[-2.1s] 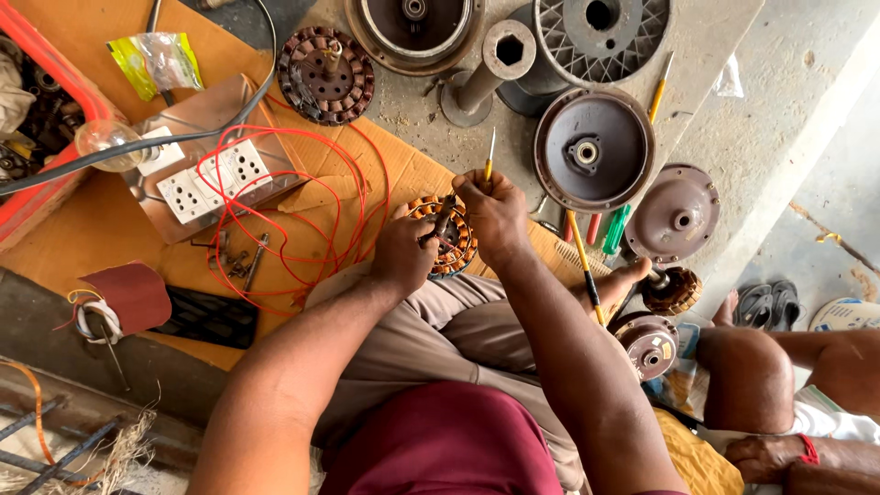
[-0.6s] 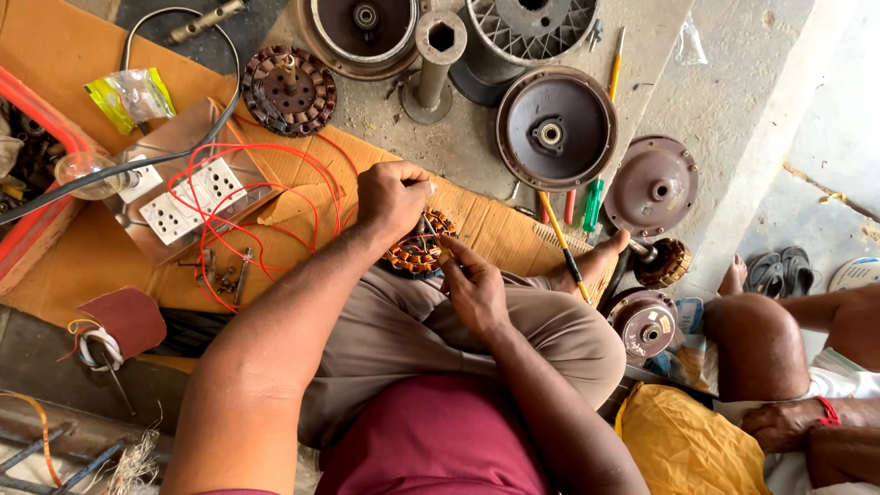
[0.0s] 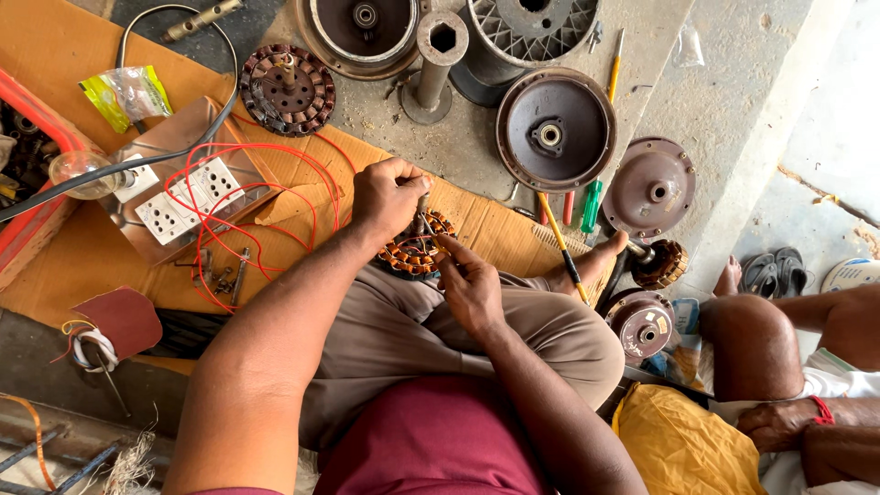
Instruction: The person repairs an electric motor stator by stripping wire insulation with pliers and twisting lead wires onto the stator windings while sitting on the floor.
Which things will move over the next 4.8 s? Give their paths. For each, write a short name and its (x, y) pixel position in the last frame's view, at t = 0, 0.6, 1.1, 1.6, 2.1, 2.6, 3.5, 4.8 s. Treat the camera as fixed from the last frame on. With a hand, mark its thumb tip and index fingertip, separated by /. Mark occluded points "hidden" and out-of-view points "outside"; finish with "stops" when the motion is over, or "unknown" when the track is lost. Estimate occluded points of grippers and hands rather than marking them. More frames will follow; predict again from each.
small yellow screwdriver: (441, 249) (443, 250) (496, 226) (500, 224) (447, 196) (437, 188) (478, 275) (449, 245)
left hand: (428, 179)/(421, 182) (422, 175)/(420, 182) (411, 188)/(406, 185) (411, 255)/(404, 248) (400, 227)/(396, 225) (398, 213)/(391, 202) (414, 243)/(404, 228) (405, 243)/(386, 220)
right hand: (437, 257)/(438, 237) (439, 248)/(437, 232) (486, 236)/(487, 231) (487, 231)/(494, 227) (420, 208)/(430, 190) (413, 202)/(416, 204) (468, 248)/(466, 233) (447, 248)/(442, 241)

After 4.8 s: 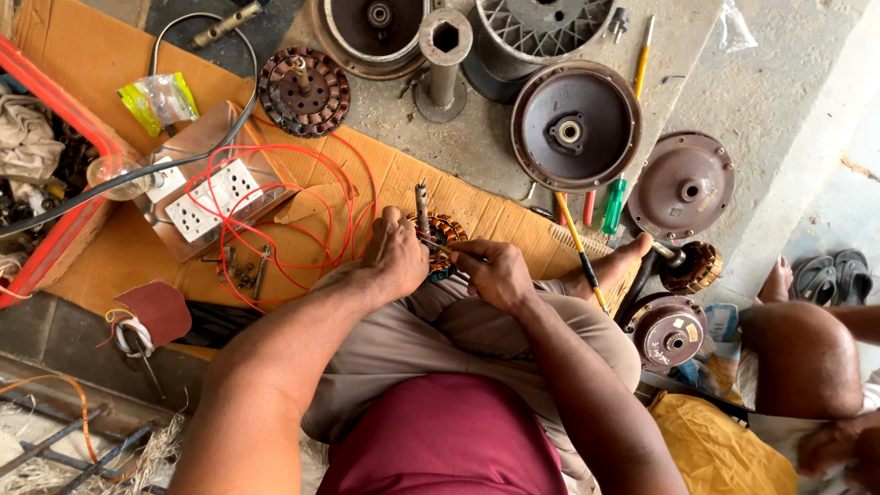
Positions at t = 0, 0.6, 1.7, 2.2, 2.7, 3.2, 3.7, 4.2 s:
left hand: (416, 249)/(398, 226) (417, 248)/(406, 238) (413, 237)/(409, 231) (419, 236)/(402, 231) (412, 239)/(409, 242) (407, 243)/(405, 245) (403, 238)/(400, 235) (396, 212)/(384, 214)

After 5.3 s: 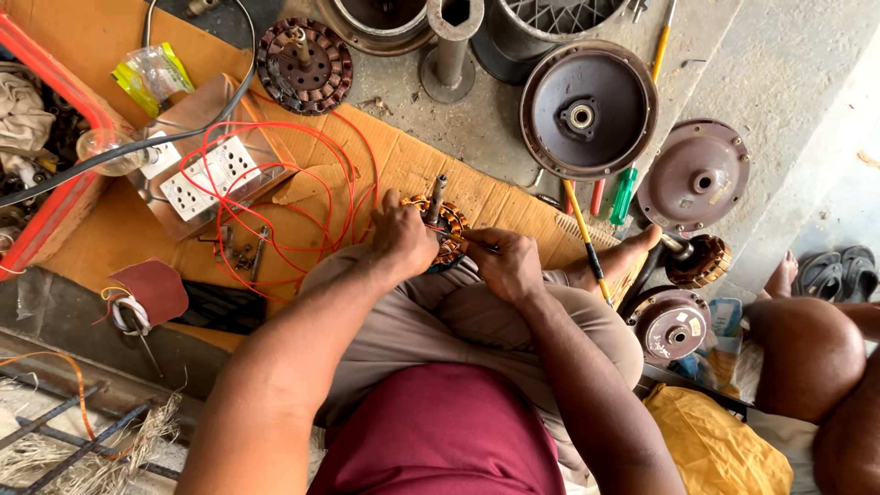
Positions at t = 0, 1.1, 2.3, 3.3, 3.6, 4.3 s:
small yellow screwdriver: (466, 238) (468, 243) (464, 246) (462, 243) (483, 238) (487, 230)
left hand: (426, 232)/(411, 221) (421, 220)/(408, 220) (414, 220)/(403, 222) (390, 214)/(391, 204) (374, 192)/(377, 178) (425, 234)/(385, 201)
right hand: (464, 245)/(465, 232) (464, 247)/(462, 240) (465, 248)/(463, 239) (461, 245)/(459, 239) (480, 231)/(473, 227) (507, 179)/(508, 168)

